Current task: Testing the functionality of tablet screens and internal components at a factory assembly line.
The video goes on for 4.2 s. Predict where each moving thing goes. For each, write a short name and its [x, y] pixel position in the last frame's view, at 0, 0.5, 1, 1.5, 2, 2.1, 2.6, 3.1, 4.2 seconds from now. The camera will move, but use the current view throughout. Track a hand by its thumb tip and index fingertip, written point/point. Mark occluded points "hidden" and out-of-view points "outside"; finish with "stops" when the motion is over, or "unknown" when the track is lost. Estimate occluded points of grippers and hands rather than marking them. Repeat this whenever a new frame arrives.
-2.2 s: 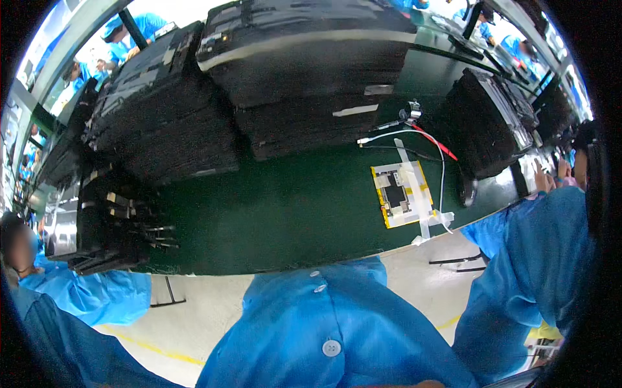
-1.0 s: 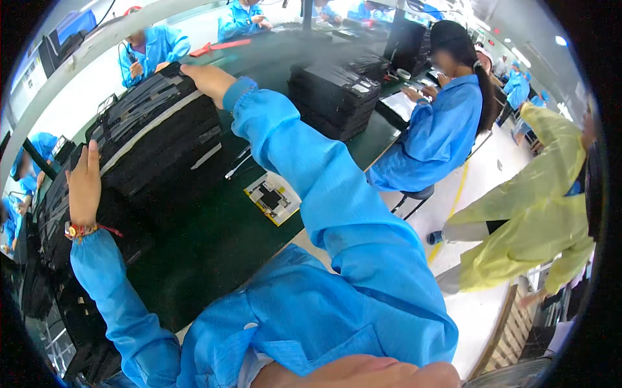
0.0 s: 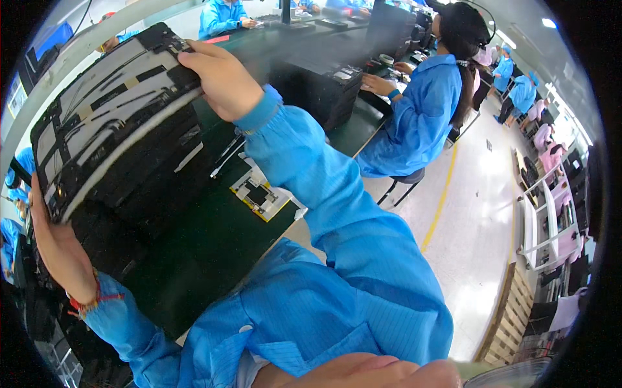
tablet screen assembly with silver back and flex cables: [115, 109] [192, 215] [214, 234] [213, 237] [226, 233] [228, 231] [244, 227] [212, 237] [224, 250]
black tablet screen panel: hidden hidden [200, 256] [193, 279] stops
left hand: [39, 202]/[41, 168] [130, 280]/[123, 251] [168, 282]/[160, 273] [173, 293]/[167, 276] [196, 299]/[198, 286] [197, 298]/[199, 285] [181, 291]/[177, 276] [157, 261]/[160, 249] unknown
right hand: [192, 54]/[181, 52] [260, 172]/[249, 150] [254, 202]/[244, 189] [250, 193]/[240, 187] [249, 236]/[209, 218] [246, 235]/[208, 221] [254, 180]/[215, 152] [238, 184]/[232, 182] [182, 208]/[164, 171]

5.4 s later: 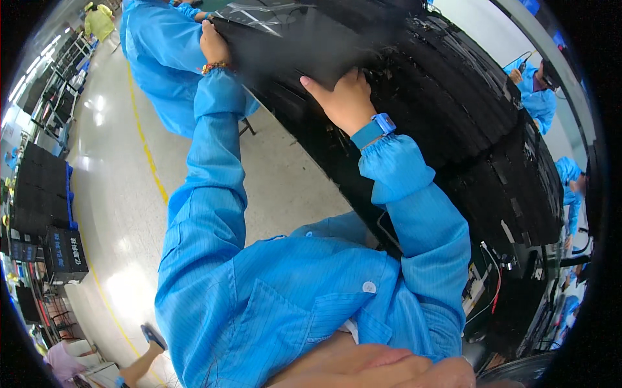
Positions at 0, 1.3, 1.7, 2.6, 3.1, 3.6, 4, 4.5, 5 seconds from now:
tablet screen assembly with silver back and flex cables: [389, 223] [389, 223] [389, 223] [419, 226] [446, 282] stops
stack of glossy black tablet screens with flex cables: [282, 53] [268, 51] [303, 49] stops
left hand: [200, 24]/[220, 22] [204, 55]/[202, 51] [208, 95]/[215, 82] [392, 190]/[396, 169] [397, 189]/[399, 165] [422, 268]/[445, 266] [433, 279]/[445, 281] [438, 278]/[446, 276] [453, 266]/[463, 262]
right hand: [301, 86]/[356, 64] [286, 121]/[304, 108] [447, 242]/[448, 229] [450, 279]/[463, 273] [458, 266]/[465, 262] [466, 269]/[477, 264] [468, 270]/[478, 265] [468, 271]/[479, 271] [467, 270]/[478, 272]

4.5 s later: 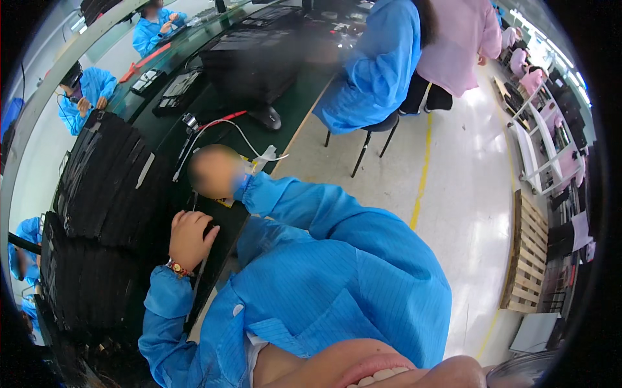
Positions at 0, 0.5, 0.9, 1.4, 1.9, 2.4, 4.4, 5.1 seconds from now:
left hand: [213, 229]/[209, 221] [202, 209]/[195, 199] [196, 205]/[192, 192] [205, 194]/[200, 184] [205, 183]/[201, 183] [203, 187]/[200, 191] [211, 188]/[211, 187] [216, 199]/[215, 196]
right hand: [204, 183]/[197, 172] [204, 184]/[199, 172] [204, 182]/[200, 173] [208, 180]/[203, 171] [213, 165]/[208, 161] [212, 165]/[207, 161] [123, 70]/[119, 83] [216, 162]/[212, 162]

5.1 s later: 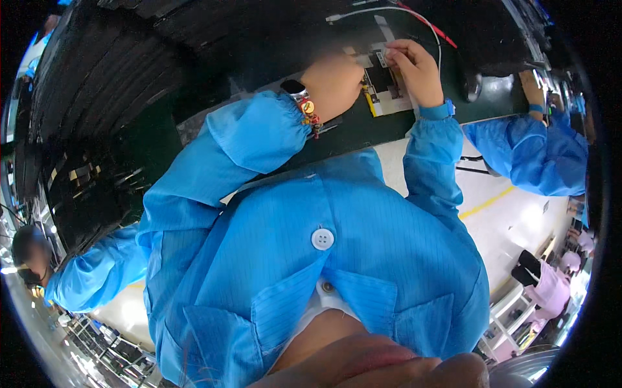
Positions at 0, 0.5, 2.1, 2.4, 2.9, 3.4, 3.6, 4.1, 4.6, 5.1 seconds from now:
tablet screen assembly with silver back and flex cables: [248, 112] [248, 112] [248, 112] [248, 112] [264, 114] [254, 112] stops
left hand: [357, 84]/[357, 78] [360, 85]/[358, 79] [360, 87]/[352, 79] [359, 87]/[350, 78] [309, 41]/[297, 25] [359, 73]/[357, 52] [367, 68]/[363, 55] [341, 79]/[341, 68] stops
right hand: [392, 53]/[387, 46] [389, 55]/[384, 48] [374, 81]/[374, 69] [368, 78]/[373, 64] [356, 59]/[356, 38] [365, 59]/[352, 47] [374, 54]/[362, 38] [380, 53]/[371, 39] stops

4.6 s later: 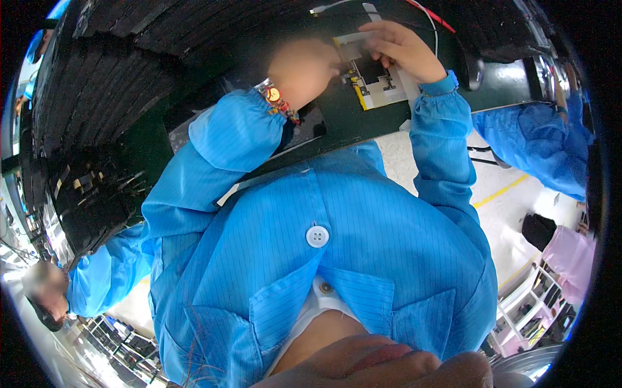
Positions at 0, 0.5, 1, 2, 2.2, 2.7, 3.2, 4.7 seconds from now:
tablet screen assembly with silver back and flex cables: [243, 112] [243, 112] [243, 112] [243, 112] [243, 112] [243, 112] [252, 123] [242, 99]
left hand: [332, 71]/[332, 59] [333, 73]/[333, 61] [335, 71]/[334, 61] [335, 70]/[334, 60] [334, 69]/[332, 59] [338, 72]/[336, 59] [198, 142]/[171, 125] [163, 126]/[168, 103]
right hand: [370, 44]/[360, 30] [371, 43]/[361, 31] [372, 43]/[362, 31] [371, 42]/[360, 31] [367, 50]/[361, 41] [360, 95]/[364, 83] [376, 54]/[380, 36] [266, 161]/[260, 132]

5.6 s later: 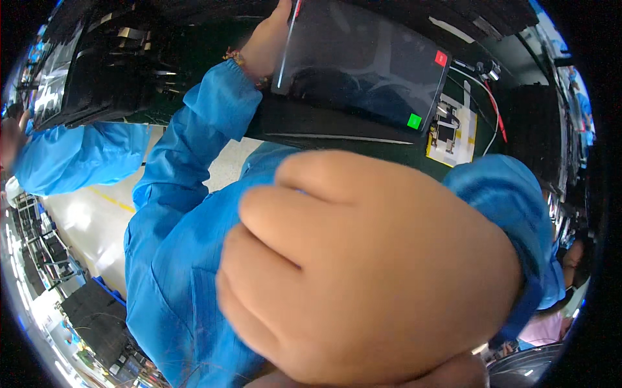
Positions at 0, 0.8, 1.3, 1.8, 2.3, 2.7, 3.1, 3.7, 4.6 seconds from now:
left hand: outside/[320, 13] [283, 4]/[314, 13] [283, 2]/[318, 8] [314, 41]/[324, 23] [268, 2]/[317, 11] outside/[313, 13] [297, 37]/[308, 27] [313, 15]/[325, 22] outside/[332, 15]
right hand: [300, 277]/[262, 229] outside [307, 11]/outside [365, 99]/[353, 64] [349, 104]/[332, 72] [449, 68]/[435, 41] [421, 125]/[413, 110] [399, 55]/[394, 56] [402, 118]/[403, 110]

